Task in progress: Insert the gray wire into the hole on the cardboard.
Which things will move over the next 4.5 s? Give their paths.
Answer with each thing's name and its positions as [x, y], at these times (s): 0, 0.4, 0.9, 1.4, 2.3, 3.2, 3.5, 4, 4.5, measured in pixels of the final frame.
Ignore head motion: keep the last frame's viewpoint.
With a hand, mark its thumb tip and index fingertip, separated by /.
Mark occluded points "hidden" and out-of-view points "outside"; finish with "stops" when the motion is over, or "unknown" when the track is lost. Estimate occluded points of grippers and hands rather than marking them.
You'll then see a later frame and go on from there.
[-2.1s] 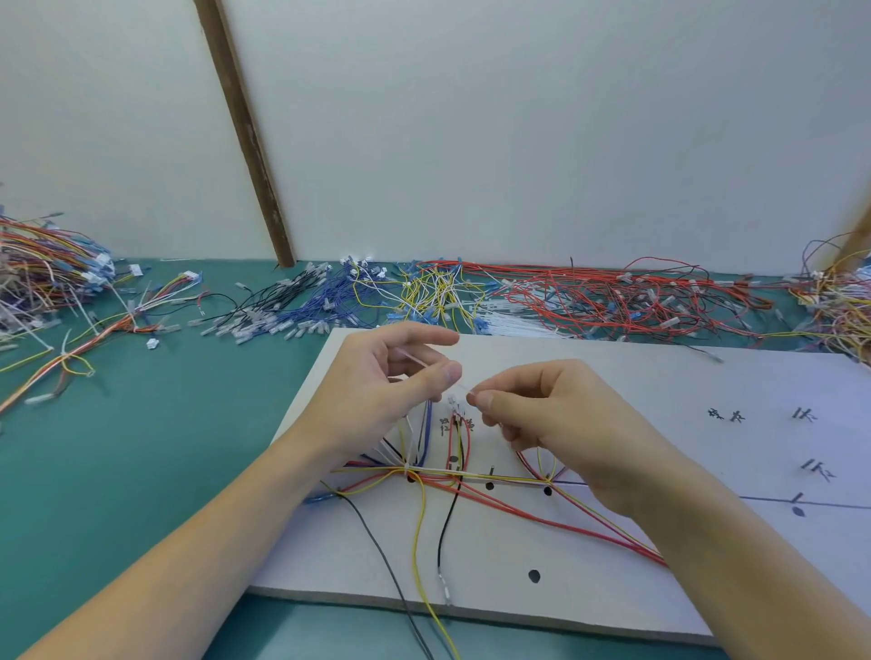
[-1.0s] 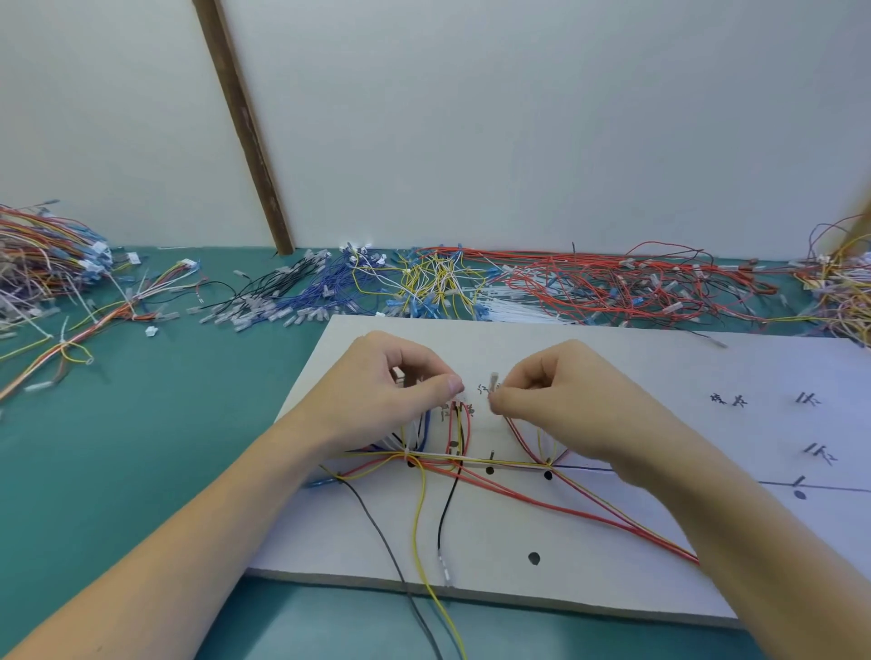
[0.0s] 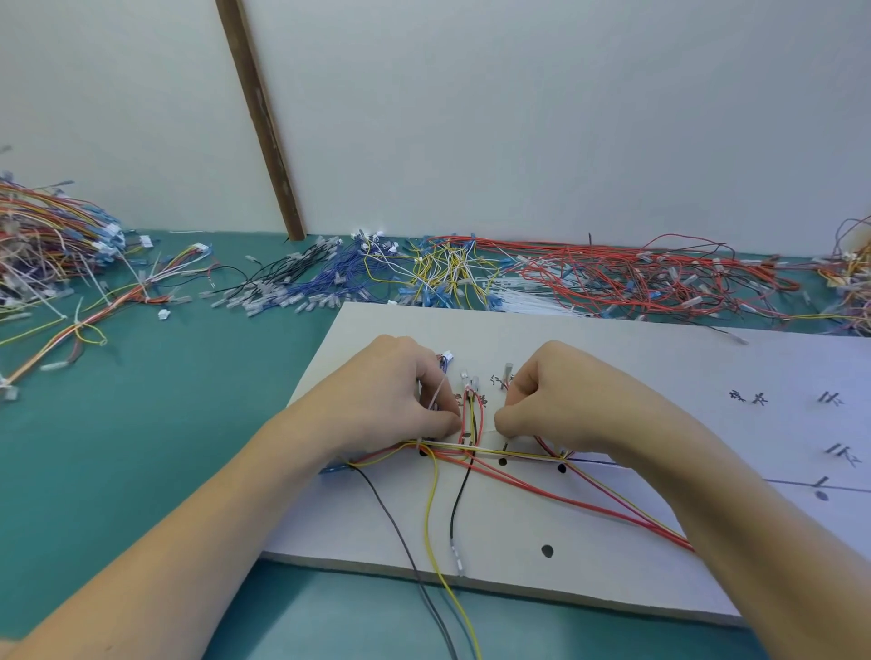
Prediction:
white zip tie: [478, 431] [475, 432] [469, 431] [464, 421] [465, 402] [467, 396] [466, 392] [473, 403] [475, 402]
left hand: [458, 420]/[458, 417] [457, 427]/[464, 423] [452, 418]/[442, 429] [450, 414]/[445, 423] [457, 409]/[469, 399] [466, 399]/[462, 385] [462, 400]/[460, 380] [460, 416]/[465, 417] [460, 407]/[467, 404]
right hand: [504, 422]/[522, 431] [500, 421]/[511, 429] [498, 417]/[502, 431] [491, 411]/[475, 404] [466, 401]/[449, 385] [459, 418]/[463, 407] [464, 406]/[467, 408] [469, 410]/[471, 413] [485, 408]/[476, 408]

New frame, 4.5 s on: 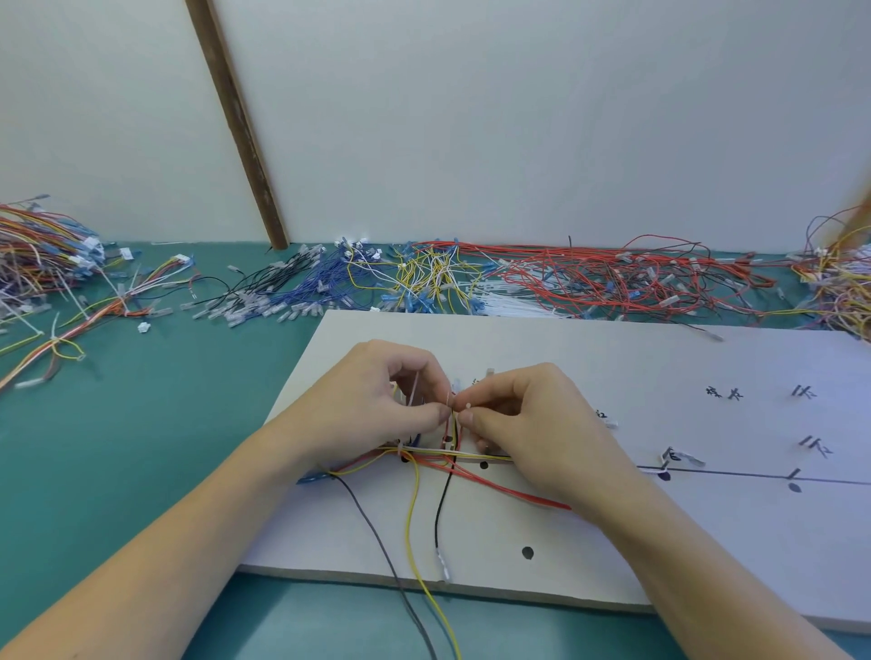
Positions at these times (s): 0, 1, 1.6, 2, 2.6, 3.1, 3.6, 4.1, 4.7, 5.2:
left hand: [441, 413]/[447, 409] [452, 417]/[452, 404] [448, 408]/[463, 409] [452, 411]/[469, 415] [453, 405]/[454, 406] [454, 411]/[463, 409] [455, 414]/[453, 420] [449, 418]/[456, 420] [447, 428]/[447, 425] [456, 426]/[457, 424]
right hand: [466, 412]/[457, 412] [462, 413]/[470, 404] [468, 413]/[467, 407] [470, 411]/[467, 408] [466, 415]/[465, 413] [464, 416]/[470, 420] [480, 413]/[479, 417] [467, 407]/[462, 405] [475, 411]/[464, 409] [476, 413]/[469, 416]

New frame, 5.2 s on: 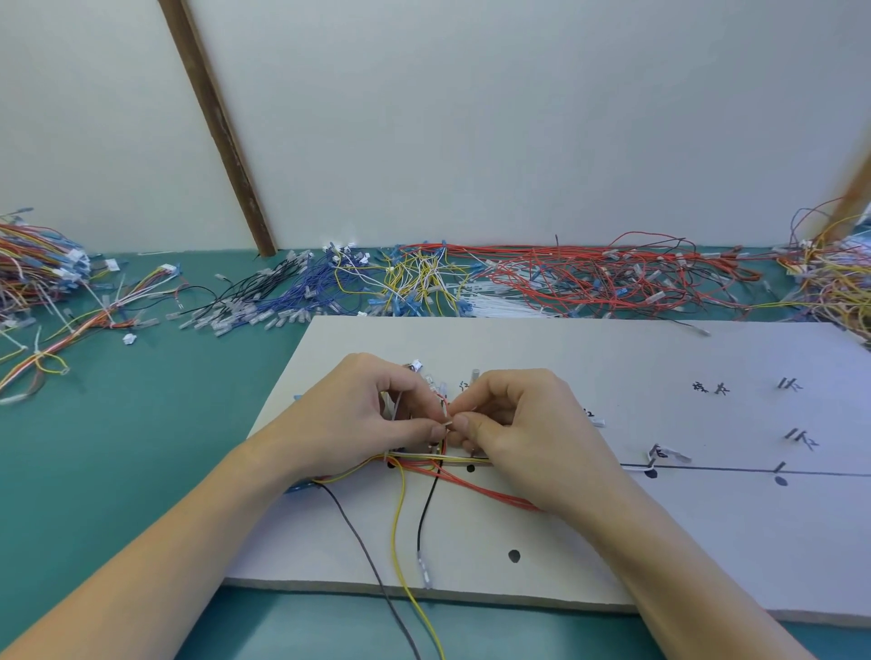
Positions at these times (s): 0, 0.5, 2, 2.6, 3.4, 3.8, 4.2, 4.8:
white zip tie: [448, 420] [450, 420] [445, 425] [448, 428] [457, 400] [466, 412] [469, 411] [439, 409]
left hand: [442, 429]/[442, 428] [438, 434]/[429, 441] [437, 438]/[435, 434] [432, 438]/[433, 435] [433, 398]/[433, 390] [437, 399]/[440, 381] [432, 398]/[440, 380] [440, 405]/[438, 355]
right hand: [462, 416]/[454, 419] [482, 410]/[468, 417] [464, 396]/[465, 408] [469, 399]/[468, 414] [449, 392]/[453, 402] [446, 412]/[438, 393] [455, 408]/[439, 388] [431, 385]/[425, 385]

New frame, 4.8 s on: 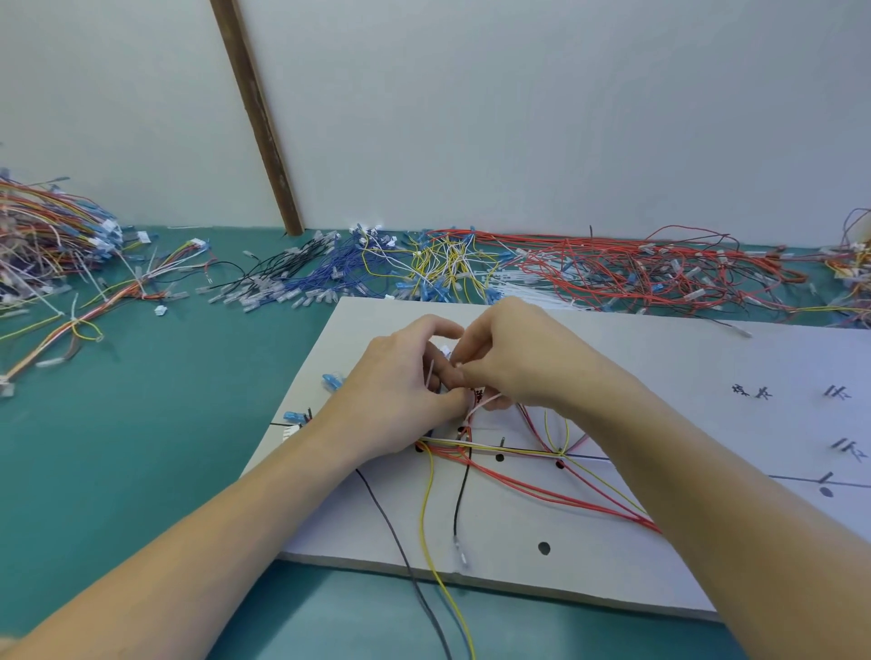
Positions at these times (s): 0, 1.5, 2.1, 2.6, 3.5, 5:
left hand: [470, 392]/[470, 342] [471, 395]/[466, 370] [484, 399]/[468, 370] [484, 393]/[476, 380] [463, 368]/[474, 370] [555, 333]/[558, 330]
right hand: [461, 371]/[455, 371] [456, 377]/[474, 371] [466, 378]/[470, 376] [499, 329]/[494, 328] [532, 303]/[533, 297] [548, 386]/[543, 387]

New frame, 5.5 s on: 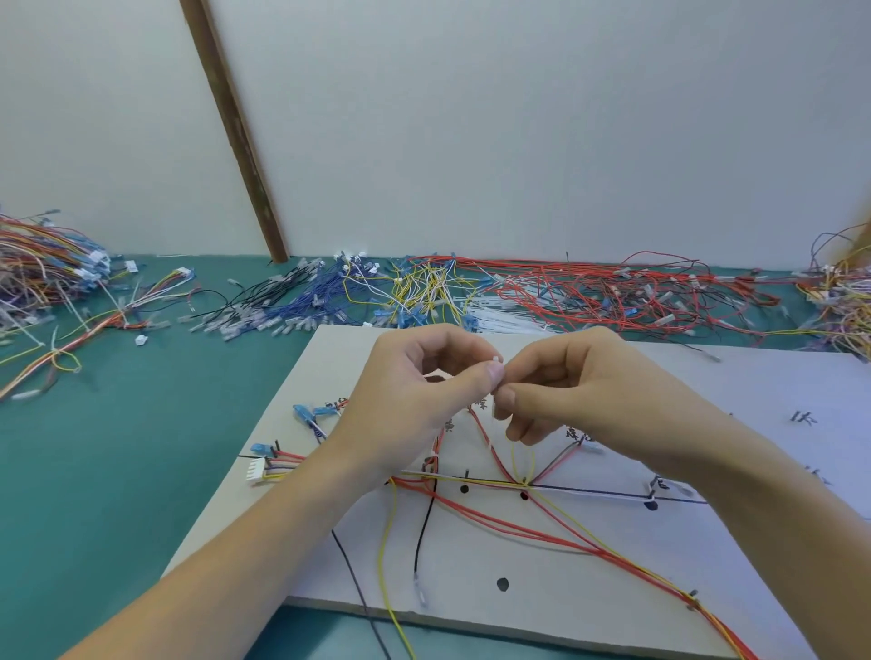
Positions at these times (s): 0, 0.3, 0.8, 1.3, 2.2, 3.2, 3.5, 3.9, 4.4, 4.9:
white zip tie: [497, 376] [504, 375] [485, 393] [472, 398] [459, 454] hidden hidden hidden hidden [456, 479]
left hand: [496, 369]/[495, 367] [485, 393]/[486, 380] [458, 510]/[444, 487] [460, 495]/[449, 476] [460, 486]/[447, 477] [452, 476]/[465, 464] [459, 479]/[465, 467] [455, 479]/[464, 472] [469, 483]/[460, 472] [458, 478]/[465, 473]
right hand: [500, 398]/[497, 401] [498, 389]/[500, 382] [481, 400]/[482, 407] [481, 397]/[476, 400] [463, 458]/[456, 465] [479, 529]/[446, 511] [464, 560]/[453, 522] [466, 528]/[477, 533] [443, 470]/[453, 478] [460, 453]/[460, 475]

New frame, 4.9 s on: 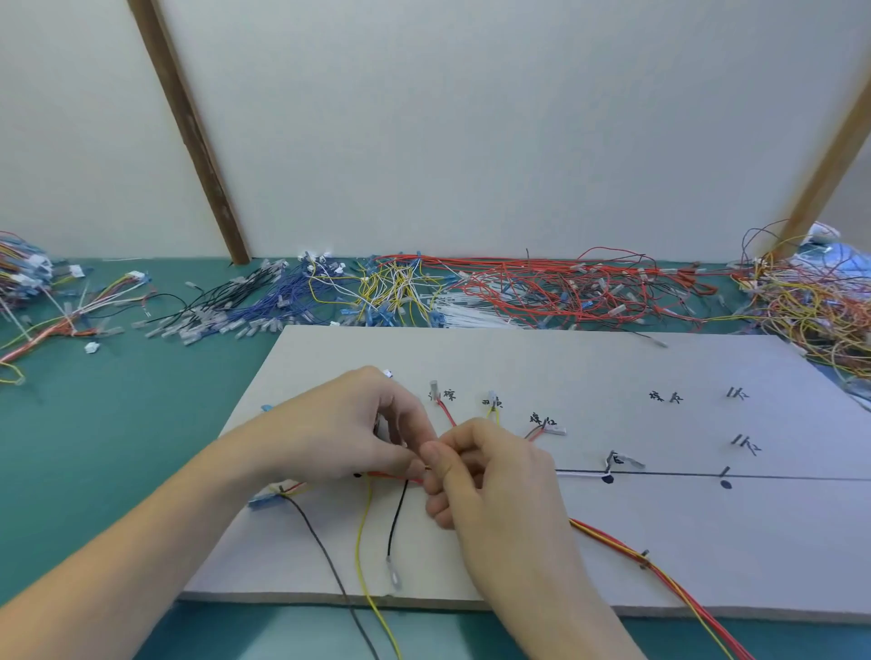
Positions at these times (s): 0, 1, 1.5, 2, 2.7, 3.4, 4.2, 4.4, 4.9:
white zip tie: [427, 467] [433, 450] stops
left hand: [429, 466]/[436, 460] [427, 447]/[437, 433] [429, 451]/[431, 435] [429, 452]/[434, 440] [430, 454]/[430, 441] [430, 454]/[435, 442] [433, 448]/[435, 438] stops
right hand: [431, 441]/[431, 462] [435, 450]/[439, 448] [434, 458]/[431, 442] [436, 458]/[429, 441] [437, 457]/[435, 443] [439, 454]/[437, 446] [434, 460]/[425, 434] stops

